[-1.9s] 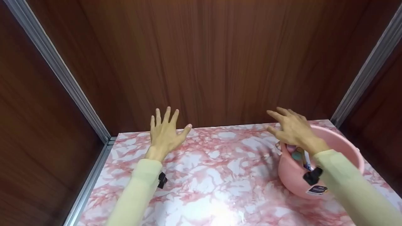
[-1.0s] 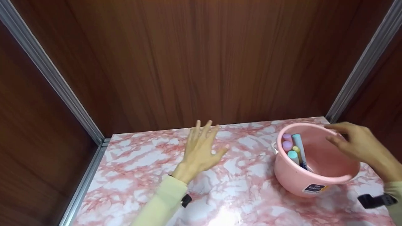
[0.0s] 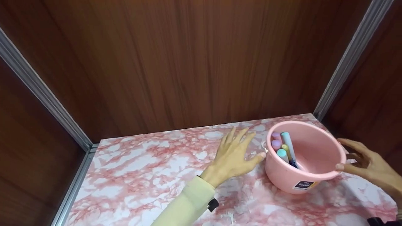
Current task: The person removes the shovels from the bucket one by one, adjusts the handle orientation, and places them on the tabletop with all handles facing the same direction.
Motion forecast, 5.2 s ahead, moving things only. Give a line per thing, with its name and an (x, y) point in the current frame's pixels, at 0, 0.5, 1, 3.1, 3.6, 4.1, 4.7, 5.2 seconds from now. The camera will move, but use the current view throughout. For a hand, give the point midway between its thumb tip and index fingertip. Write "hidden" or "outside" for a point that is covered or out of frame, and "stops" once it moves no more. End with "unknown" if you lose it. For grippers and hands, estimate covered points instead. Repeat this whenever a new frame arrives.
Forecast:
dark blue shovel with wooden handle: (291, 158) (291, 158) (291, 158) hidden hidden hidden (293, 146) (286, 144)
left hand: (262, 142) (278, 141) (294, 144) unknown

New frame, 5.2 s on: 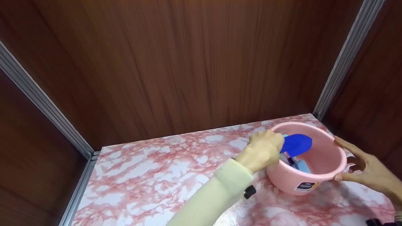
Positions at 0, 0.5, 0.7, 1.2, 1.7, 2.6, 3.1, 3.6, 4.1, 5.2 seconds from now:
dark blue shovel with wooden handle: (285, 146) (268, 150) (263, 153) (251, 157) (248, 159) (239, 175) (240, 180) stops
left hand: (280, 152) (261, 160) (258, 161) (252, 163) (251, 167) (245, 181) (247, 186) (249, 185) (249, 181) (273, 138)

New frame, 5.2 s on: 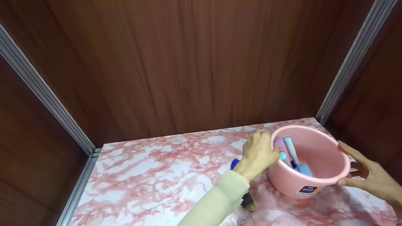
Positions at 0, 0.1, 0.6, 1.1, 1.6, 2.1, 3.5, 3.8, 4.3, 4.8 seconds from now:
light blue shovel: (296, 162) (296, 162) (296, 162) (296, 162) (304, 162) (305, 161) hidden (304, 140) (301, 133) (287, 139)
left hand: (277, 140) (283, 139) (306, 148) (310, 153) (306, 157) (305, 157) unknown

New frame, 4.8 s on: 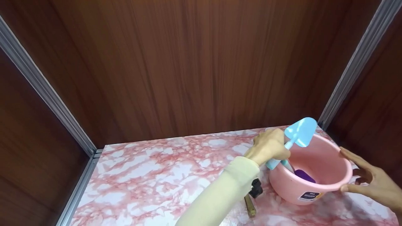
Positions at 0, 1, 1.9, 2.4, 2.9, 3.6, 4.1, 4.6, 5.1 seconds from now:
light blue shovel: (291, 143) (251, 148) (232, 168) (227, 176) (226, 181) (226, 186) stops
left hand: (287, 151) (257, 156) (238, 171) (233, 178) (233, 184) (232, 188) stops

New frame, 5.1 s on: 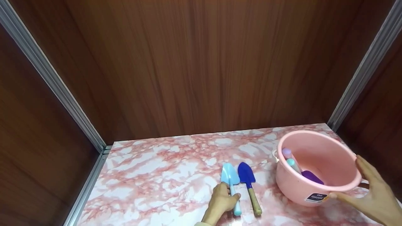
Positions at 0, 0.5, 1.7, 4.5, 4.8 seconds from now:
light blue shovel: (232, 186) (232, 187) (242, 179) stops
purple shovel with pink handle: (304, 173) (304, 173) (304, 173) (317, 169) (319, 162)
left hand: (238, 190) (239, 184) (303, 153) (314, 164) (312, 161)

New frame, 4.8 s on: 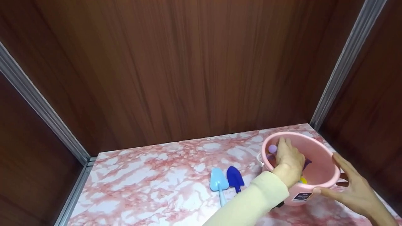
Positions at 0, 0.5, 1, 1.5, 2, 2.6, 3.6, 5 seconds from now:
purple shovel with pink handle: (303, 162) (297, 155) (279, 147) (247, 156) (230, 173) (213, 182) (200, 193) (202, 195)
left hand: (296, 162) (290, 157) (278, 157) (250, 160) (233, 178) (219, 184) (207, 195) (207, 191)
right hand: (328, 169) (326, 166) (326, 166) (323, 170) (325, 177) (328, 180) (330, 174) (331, 171)

